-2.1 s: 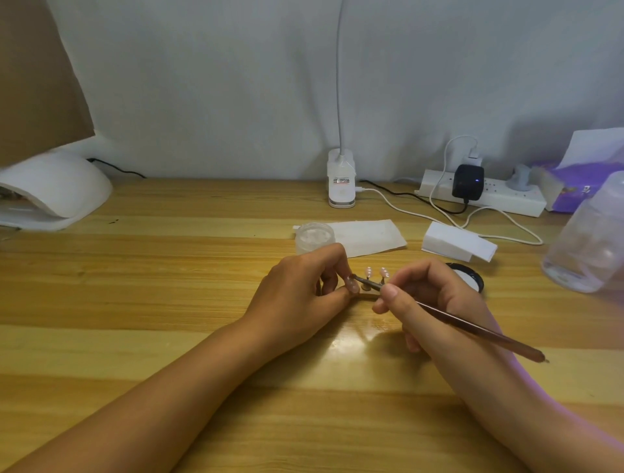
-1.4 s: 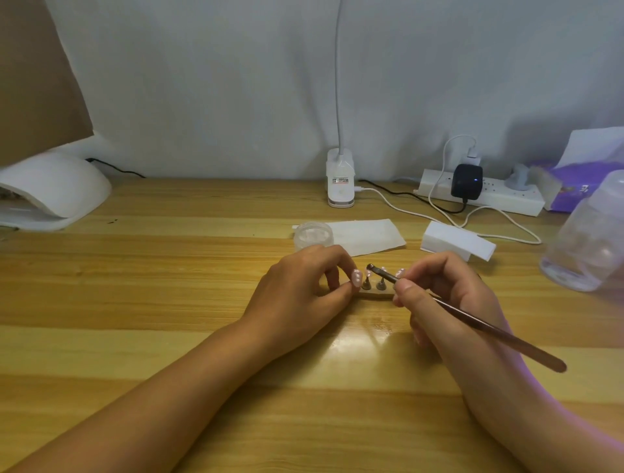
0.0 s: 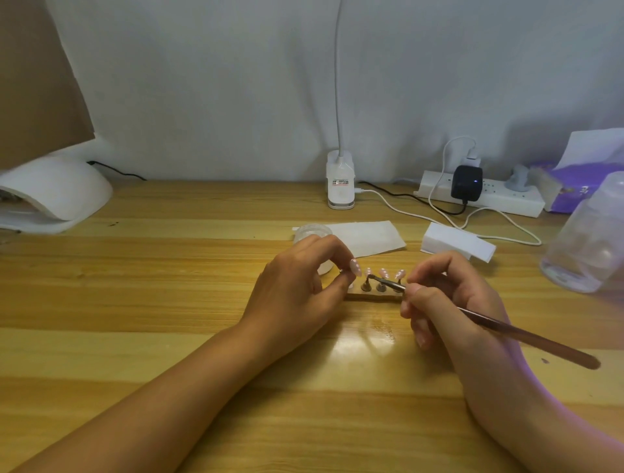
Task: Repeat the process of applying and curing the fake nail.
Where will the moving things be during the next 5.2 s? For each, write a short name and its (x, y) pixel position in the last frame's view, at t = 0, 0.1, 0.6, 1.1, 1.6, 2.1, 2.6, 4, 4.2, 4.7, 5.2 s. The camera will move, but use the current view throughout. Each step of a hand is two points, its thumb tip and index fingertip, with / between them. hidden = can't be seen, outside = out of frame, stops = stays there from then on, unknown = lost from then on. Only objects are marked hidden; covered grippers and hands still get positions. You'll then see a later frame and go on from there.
rose-gold nail brush: (484, 321) (483, 313) (466, 307) (471, 310) (482, 307) (479, 306) (464, 317) (465, 327) (464, 329) (475, 331) (467, 313)
left hand: (350, 275)/(354, 272) (352, 273)/(354, 271) (358, 278)/(350, 276) (357, 276)/(350, 274) (357, 285)/(355, 274) (351, 293)/(358, 275) (365, 292)/(363, 282) (364, 294)/(363, 286) stops
right hand: (399, 288)/(407, 287) (404, 271)/(410, 278) (405, 274)/(408, 284) (399, 274)/(412, 288) (413, 271)/(414, 280) (413, 271)/(413, 283) (390, 282)/(403, 283) (381, 296)/(403, 296) (378, 298)/(397, 294) (386, 306)/(402, 300) (397, 271)/(416, 296)

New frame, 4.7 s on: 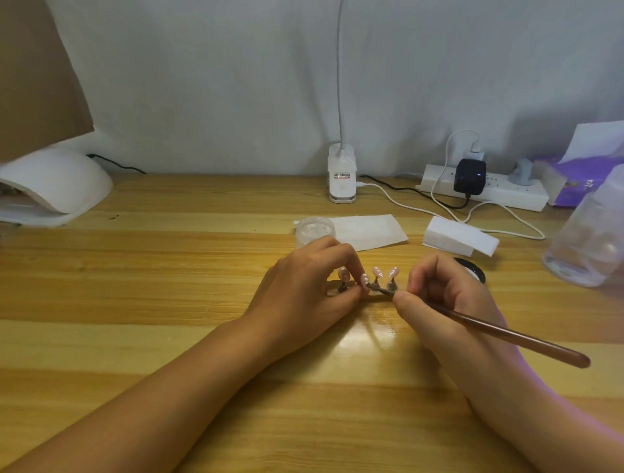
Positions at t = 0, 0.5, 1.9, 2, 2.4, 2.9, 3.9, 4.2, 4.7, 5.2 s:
rose-gold nail brush: (478, 325) (471, 307) (486, 310) (478, 309) (480, 314) (466, 319) (478, 322) (475, 306) (468, 307) (487, 306)
right hand: (388, 300)/(405, 294) (399, 265)/(419, 290) (402, 270)/(421, 289) (402, 265)/(421, 285) (399, 273)/(416, 292) (380, 285)/(397, 282) (388, 298)/(400, 294) (399, 267)/(415, 286) (397, 271)/(405, 288) (407, 269)/(421, 287)

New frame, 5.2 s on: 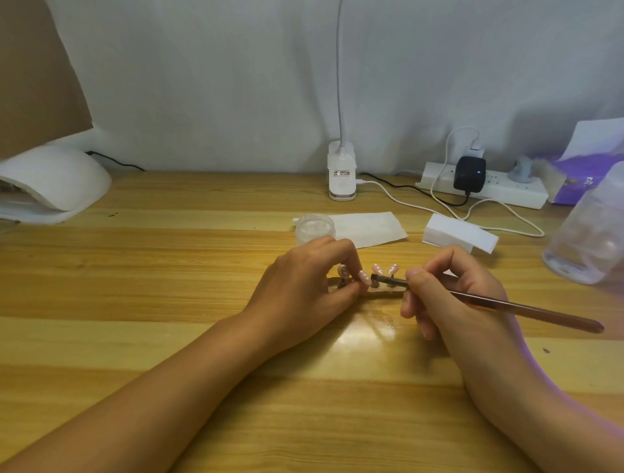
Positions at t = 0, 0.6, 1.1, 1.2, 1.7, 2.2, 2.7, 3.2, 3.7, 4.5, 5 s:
rose-gold nail brush: (487, 303) (476, 305) (474, 313) (472, 314) (469, 319) (469, 317) (497, 311) (483, 309) (474, 309) (484, 304) (467, 300)
left hand: (366, 284)/(360, 278) (366, 284)/(360, 280) (365, 284)/(366, 280) (366, 284)/(365, 280) (362, 283)/(365, 277) (364, 283)/(362, 277) (374, 291)/(364, 270) (371, 298)/(361, 274) (371, 287)/(364, 278) (378, 286)/(366, 266) (334, 248)/(307, 218)
right hand: (406, 266)/(421, 284) (397, 269)/(413, 290) (396, 272)/(413, 274) (391, 278)/(407, 277) (382, 289)/(400, 290) (386, 279)/(402, 286) (410, 264)/(423, 273) (405, 262)/(415, 270) (394, 271)/(409, 271) (411, 261)/(427, 275) (415, 261)/(416, 262)

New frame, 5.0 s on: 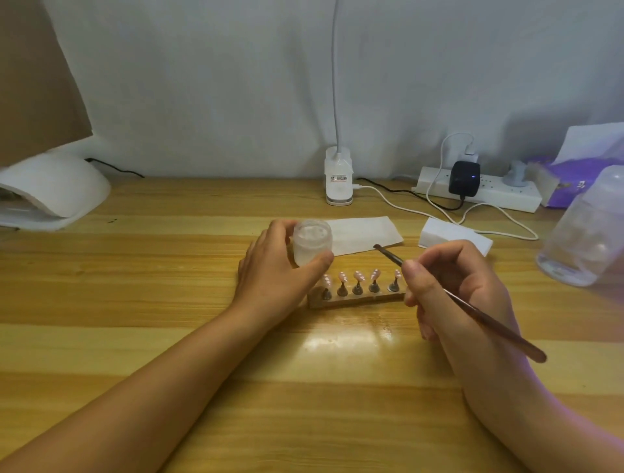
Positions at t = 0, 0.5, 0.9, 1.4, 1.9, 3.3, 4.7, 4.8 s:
rose-gold nail brush: (460, 302) (445, 320) (437, 317) (450, 310) (452, 311) (451, 312) (482, 300) (486, 299)
small translucent gel jar: (312, 242) (326, 231) (359, 255) (358, 247) (337, 229) (314, 236) stops
left hand: (331, 252)/(305, 223) (350, 249)/(319, 206) (373, 281)/(349, 226) (374, 272)/(344, 219) (359, 250)/(323, 207) (367, 301)/(360, 249) (363, 301)/(364, 279) (361, 300)/(363, 278)
right hand: (410, 265)/(410, 266) (406, 287)/(422, 275) (395, 290)/(411, 288) (410, 275)/(421, 276) (424, 276)/(408, 261) (384, 281)/(400, 285) (409, 272)/(433, 291) (414, 273)/(438, 290)

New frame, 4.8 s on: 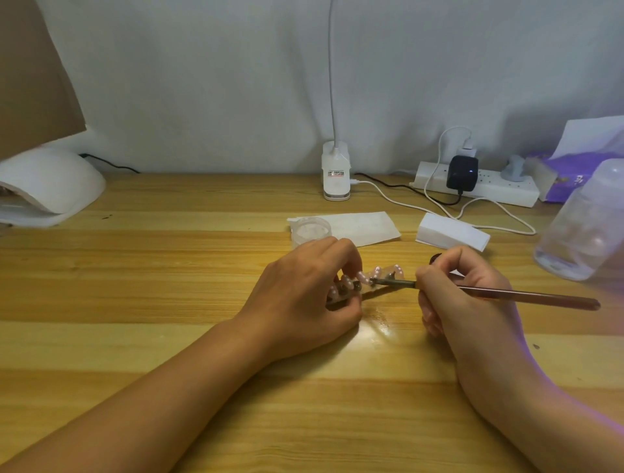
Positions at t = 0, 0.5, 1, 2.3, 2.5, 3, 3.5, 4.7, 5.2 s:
rose-gold nail brush: (485, 293) (474, 293) (481, 289) (479, 296) (487, 296) (472, 297) (487, 296) (483, 309) (483, 322)
fake nail holder stand: (362, 287) (363, 287) (363, 287) (362, 286) (362, 287) (362, 287) (363, 287) (343, 297) (343, 295)
right hand: (412, 268)/(436, 284) (405, 262)/(427, 285) (414, 259)/(435, 280) (408, 269)/(435, 286) (409, 271)/(435, 286) (401, 264)/(424, 284) (407, 271)/(435, 286) (401, 278)/(406, 276) (399, 295)/(403, 289)

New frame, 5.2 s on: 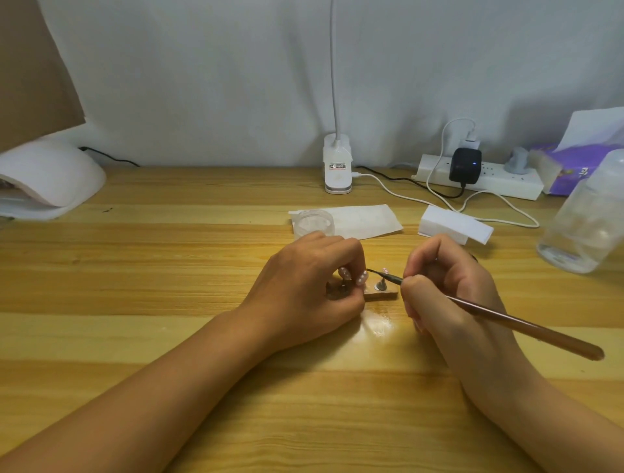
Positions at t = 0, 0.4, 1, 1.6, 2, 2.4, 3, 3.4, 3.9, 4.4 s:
rose-gold nail brush: (485, 313) (472, 314) (484, 303) (474, 292) (484, 291) (484, 292) (487, 305) (484, 307) (479, 310) (476, 307)
right hand: (400, 287)/(404, 281) (388, 291)/(392, 283) (396, 280)/(402, 283) (396, 268)/(400, 270) (404, 267)/(408, 270) (404, 269)/(408, 267) (390, 266)/(399, 273) (386, 274)/(400, 276) (385, 283)/(396, 277) (383, 274)/(398, 275)

